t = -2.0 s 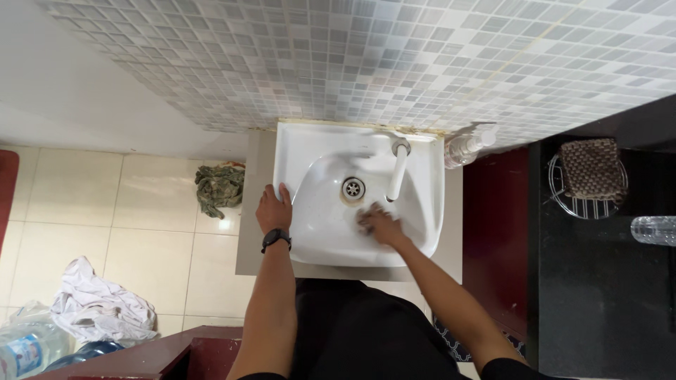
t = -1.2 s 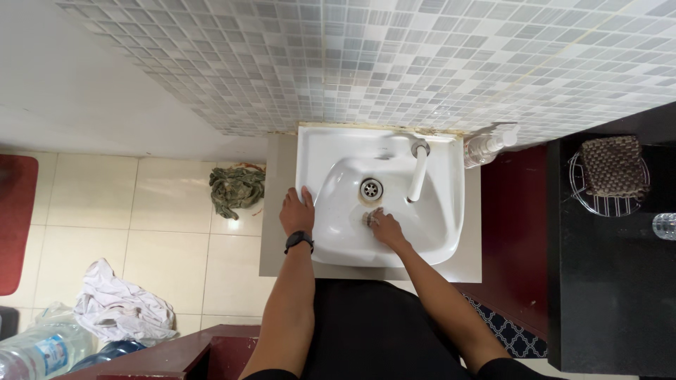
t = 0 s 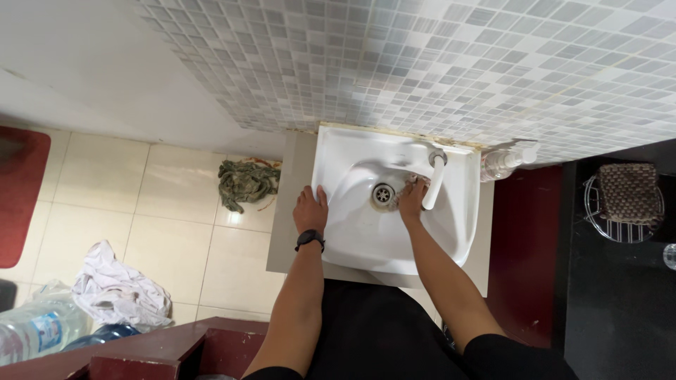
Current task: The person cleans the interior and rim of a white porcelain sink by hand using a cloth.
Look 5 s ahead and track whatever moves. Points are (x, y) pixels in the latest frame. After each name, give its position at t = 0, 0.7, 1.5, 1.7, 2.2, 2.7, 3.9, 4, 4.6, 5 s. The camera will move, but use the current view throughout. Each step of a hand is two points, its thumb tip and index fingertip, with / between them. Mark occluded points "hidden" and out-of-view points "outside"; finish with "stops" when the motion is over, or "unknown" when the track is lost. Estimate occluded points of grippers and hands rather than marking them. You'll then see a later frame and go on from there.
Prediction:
small brown checked cloth: (408, 188) (405, 204) (387, 225) (346, 214) (395, 203) (379, 192) (387, 195) (389, 196) (377, 216) (355, 190)
right hand: (407, 180)/(415, 174) (401, 212)/(409, 198) (385, 235)/(378, 226) (349, 226)/(345, 216) (401, 216)/(389, 202) (383, 209)/(371, 192) (385, 211)/(380, 196) (387, 212)/(382, 198) (375, 232)/(372, 216) (356, 204)/(353, 184)

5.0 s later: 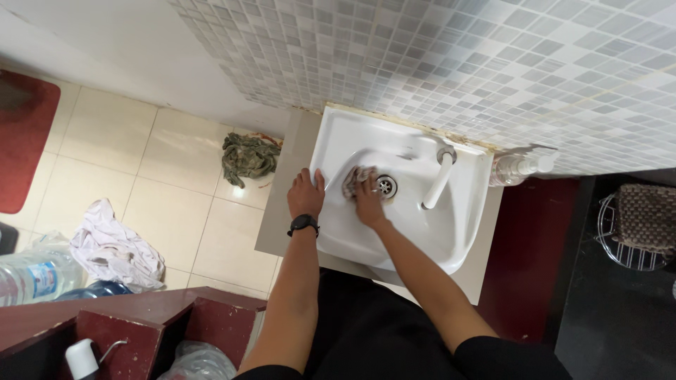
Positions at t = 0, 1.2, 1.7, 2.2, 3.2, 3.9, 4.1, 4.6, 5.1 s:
small brown checked cloth: (357, 180) (401, 195) (400, 179) (379, 206) (377, 196) (392, 187) (379, 200) (381, 177) (358, 199)
right hand: (356, 195)/(355, 174) (397, 199)/(403, 196) (403, 194)/(398, 171) (382, 210)/(380, 202) (374, 205)/(379, 194) (391, 197)/(394, 188) (378, 209)/(384, 198) (384, 192)/(375, 172) (355, 209)/(361, 189)

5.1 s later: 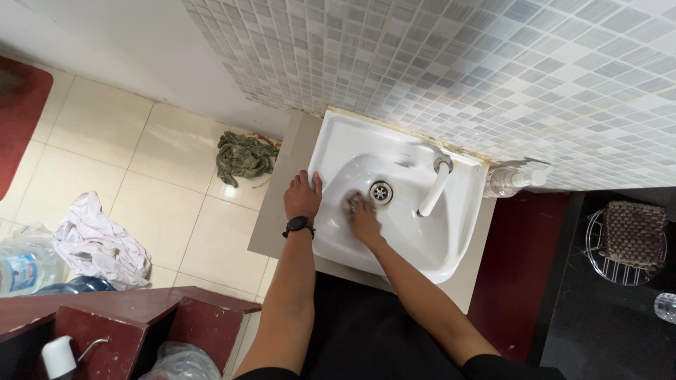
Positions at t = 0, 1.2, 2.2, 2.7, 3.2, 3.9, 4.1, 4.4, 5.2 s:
small brown checked cloth: (354, 204) (359, 210) (340, 212) (399, 219) (390, 223) (400, 200) (374, 207) (388, 215) (372, 215)
right hand: (351, 213)/(358, 193) (359, 225)/(356, 204) (336, 221)/(337, 200) (386, 222)/(400, 203) (381, 226)/(381, 214) (393, 208)/(403, 189) (368, 218)/(371, 199) (382, 225)/(387, 212) (363, 216)/(373, 203)

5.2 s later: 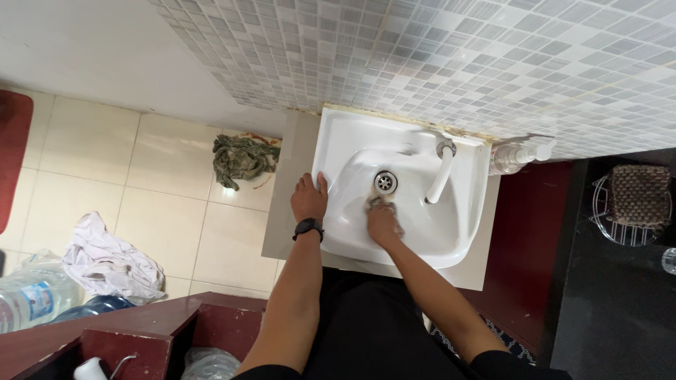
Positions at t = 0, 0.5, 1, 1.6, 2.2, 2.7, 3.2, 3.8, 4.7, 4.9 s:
small brown checked cloth: (379, 207) (380, 161) (377, 153) (423, 146) (404, 147) (407, 151) (402, 152) (416, 148) (410, 145) (387, 141)
right hand: (371, 209)/(379, 195) (390, 153)/(391, 148) (388, 136)/(401, 137) (400, 148)/(429, 144) (391, 153)/(416, 144) (398, 152)/(427, 150) (398, 148)/(422, 146) (398, 154)/(415, 133) (396, 145)/(413, 132) (366, 138)/(391, 127)

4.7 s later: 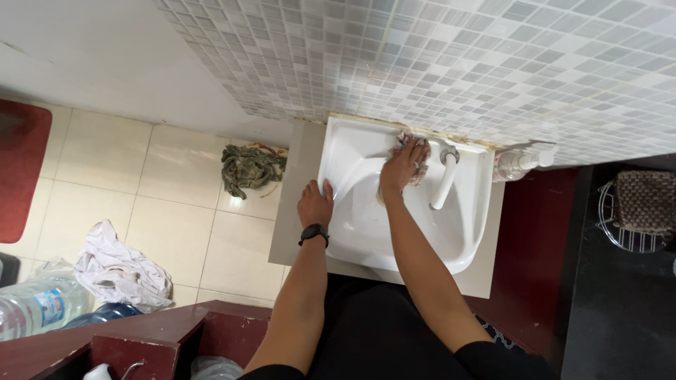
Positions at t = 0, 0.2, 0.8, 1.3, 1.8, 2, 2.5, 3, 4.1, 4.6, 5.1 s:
small brown checked cloth: (413, 152) (391, 148) (353, 139) (358, 141) (376, 142) (408, 145) (422, 145) (343, 136) (338, 236) (425, 250) (369, 221)
right hand: (399, 152)/(416, 139) (370, 145)/(394, 135) (339, 149)/(342, 125) (343, 150)/(343, 131) (370, 153)/(383, 139) (397, 151)/(412, 144) (408, 142)/(428, 142) (337, 147)/(343, 141) (338, 251)/(331, 237) (418, 261)/(421, 244) (358, 241)/(353, 234)

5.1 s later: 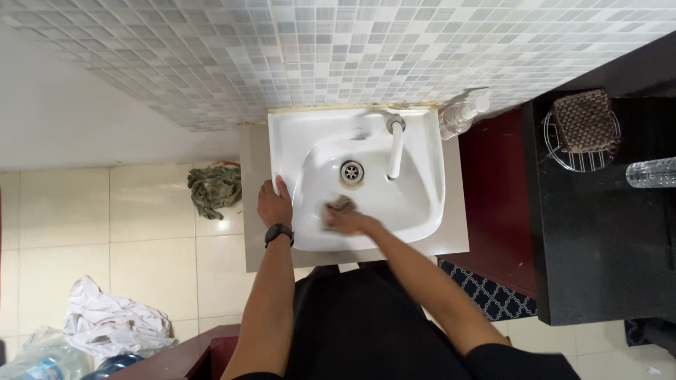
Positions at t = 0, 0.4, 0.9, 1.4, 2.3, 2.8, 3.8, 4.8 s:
small brown checked cloth: (338, 208) (332, 221) (366, 189) (316, 177) (317, 202) (369, 187) (341, 149) (326, 153)
right hand: (332, 230)/(327, 225) (335, 233)/(335, 223) (359, 196)/(360, 190) (317, 172)/(316, 165) (320, 212)/(313, 204) (366, 192)/(366, 174) (348, 142)/(349, 137) (333, 151)/(339, 142)

